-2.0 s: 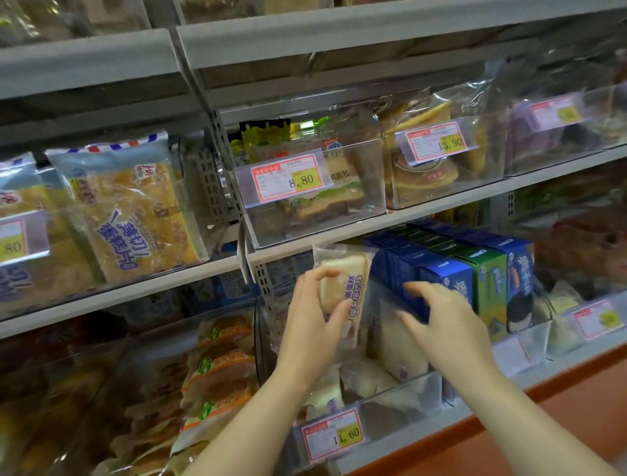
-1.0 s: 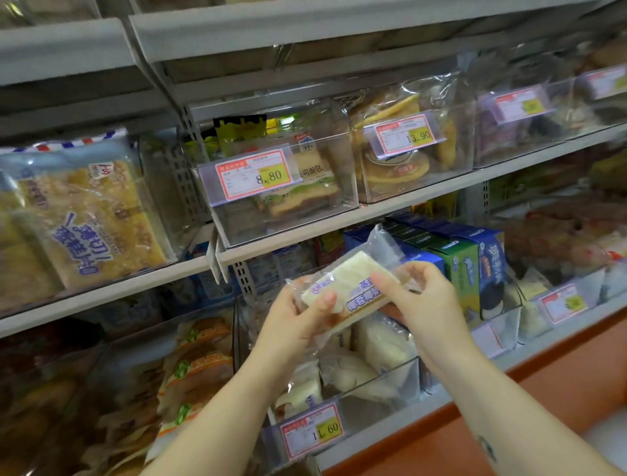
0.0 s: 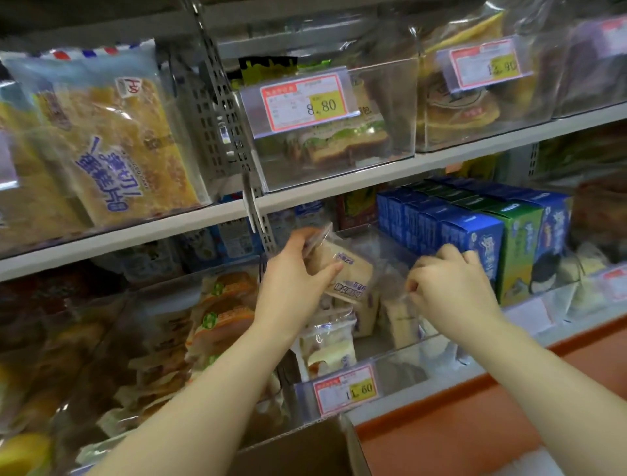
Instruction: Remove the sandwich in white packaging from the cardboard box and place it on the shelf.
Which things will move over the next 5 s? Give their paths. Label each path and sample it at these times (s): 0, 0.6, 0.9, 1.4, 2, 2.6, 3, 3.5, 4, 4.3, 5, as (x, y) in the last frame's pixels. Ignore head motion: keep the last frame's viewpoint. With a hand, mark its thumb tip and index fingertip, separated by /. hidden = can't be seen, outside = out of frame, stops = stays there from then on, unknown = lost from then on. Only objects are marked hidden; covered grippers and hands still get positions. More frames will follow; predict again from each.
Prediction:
white wrapped sandwich: (402, 319) (402, 319) (402, 319) (407, 321) (410, 300) (378, 330) (381, 333) (381, 333) (381, 333) hidden hidden
white wrapped sandwich: (343, 270) (358, 294) (366, 311) (365, 316) (362, 314) hidden hidden hidden hidden hidden hidden
white wrapped sandwich: (433, 334) (435, 335) (436, 342) (437, 354) hidden hidden (430, 312) (423, 318) (413, 317) (385, 346) (379, 353)
left hand: (341, 260)/(321, 229) (358, 285)/(352, 252) (379, 296)/(370, 259) (369, 291)/(350, 271) (359, 284)/(337, 268) (366, 289)/(353, 258) (365, 326)/(363, 279) (364, 324)/(360, 280) (364, 324)/(360, 281) (363, 322)/(359, 282) (351, 304)/(346, 285)
right hand: (412, 285)/(408, 284) (418, 303)/(425, 310) (415, 310)/(415, 315) (387, 314)/(398, 312) (426, 264)/(410, 262) (365, 292)/(354, 295) (418, 271)/(417, 255) (423, 288)/(409, 287) (387, 276)/(395, 279) (362, 309)/(366, 310) (357, 341)/(352, 312)

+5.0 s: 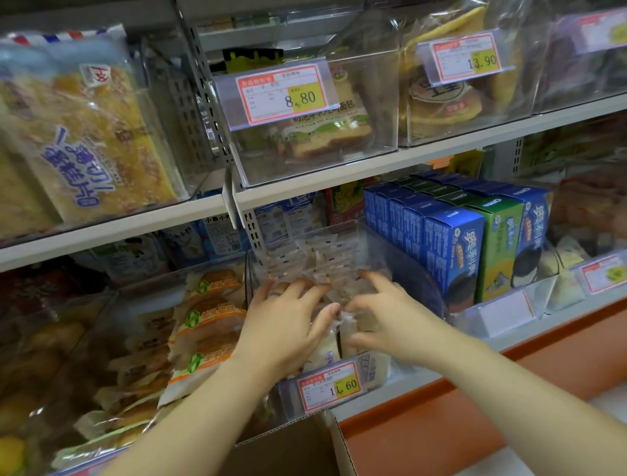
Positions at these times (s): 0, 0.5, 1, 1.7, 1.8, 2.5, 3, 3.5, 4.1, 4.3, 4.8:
white wrapped sandwich: hidden hidden hidden hidden hidden (413, 253) (373, 246) (345, 218) (338, 218) (332, 217) (335, 227)
left hand: (334, 300)/(331, 282) (315, 289)/(316, 271) (355, 262)/(355, 246) (367, 325)/(358, 275) (364, 326)/(358, 276) (355, 318)/(354, 279) (360, 288)/(354, 245) (335, 228)/(321, 190) (328, 214)/(318, 187) (321, 218)/(307, 192) (324, 224)/(319, 196)
right hand: (341, 337)/(337, 308) (329, 315)/(334, 280) (343, 293)/(348, 261) (366, 262)/(360, 256) (366, 265)/(362, 273) (421, 232)/(428, 229) (408, 235)/(425, 206) (395, 260)/(391, 232) (363, 270)/(360, 240) stops

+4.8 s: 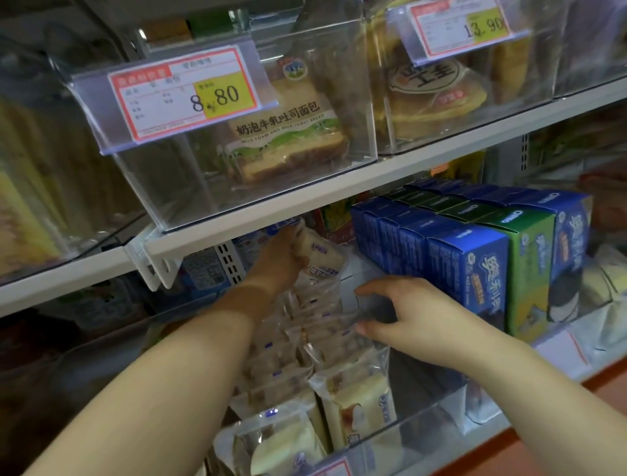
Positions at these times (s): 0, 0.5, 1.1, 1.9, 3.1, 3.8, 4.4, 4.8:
white wrapped sandwich: (319, 255) (342, 260) hidden hidden hidden hidden hidden hidden
left hand: (306, 253)/(298, 220) (329, 264)/(333, 237) (324, 299)/(337, 281) outside outside outside outside outside
right hand: (349, 321)/(345, 278) (348, 318)/(344, 273) (346, 324)/(342, 303) outside outside outside outside outside

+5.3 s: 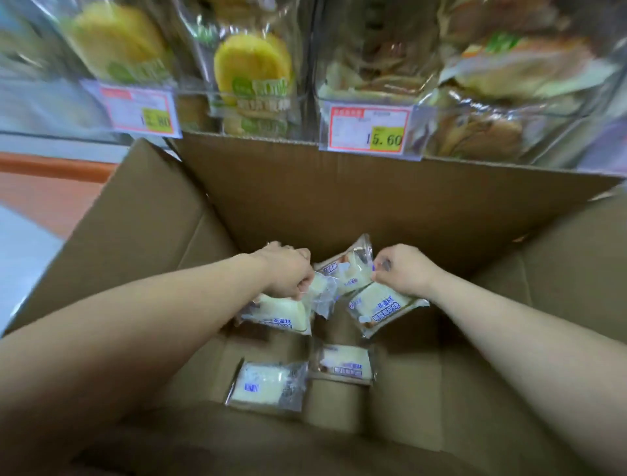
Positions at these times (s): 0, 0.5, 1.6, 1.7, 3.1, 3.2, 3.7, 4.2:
white wrapped sandwich: (345, 269) (597, 152) outside outside outside stops
white wrapped sandwich: (384, 305) hidden outside outside hidden hidden hidden hidden
white wrapped sandwich: (276, 312) hidden outside outside hidden hidden hidden hidden
white wrapped sandwich: (318, 290) (611, 122) outside outside outside stops
left hand: (301, 289)/(302, 289) (533, 165)/(521, 173) outside outside outside outside outside unknown
right hand: (370, 275)/(375, 274) outside outside outside unknown

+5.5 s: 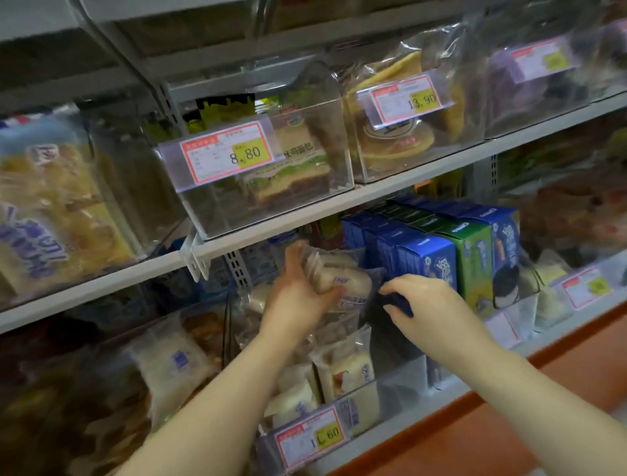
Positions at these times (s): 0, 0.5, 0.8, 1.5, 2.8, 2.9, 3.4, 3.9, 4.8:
white wrapped sandwich: (260, 297) (260, 297) (260, 297) (260, 297) (260, 297) (259, 298) (259, 300) (258, 302) (316, 317)
white wrapped sandwich: (343, 285) (346, 298) (354, 298) (347, 294) (341, 276) (335, 273) hidden hidden hidden
left hand: (346, 286)/(310, 238) (352, 299)/(345, 242) (361, 294)/(357, 240) (354, 305)/(334, 259) (354, 297)/(333, 255) (340, 289)/(327, 252) (305, 321)/(286, 269) (279, 307)/(281, 283) (346, 336)/(348, 256)
right hand: (384, 300)/(374, 287) (384, 304)/(377, 287) (382, 303)/(376, 294) (380, 310)/(374, 297) (353, 299)/(349, 288) (351, 300)/(346, 286) (318, 299)/(314, 291) (306, 278)/(304, 260) (350, 302)/(343, 252)

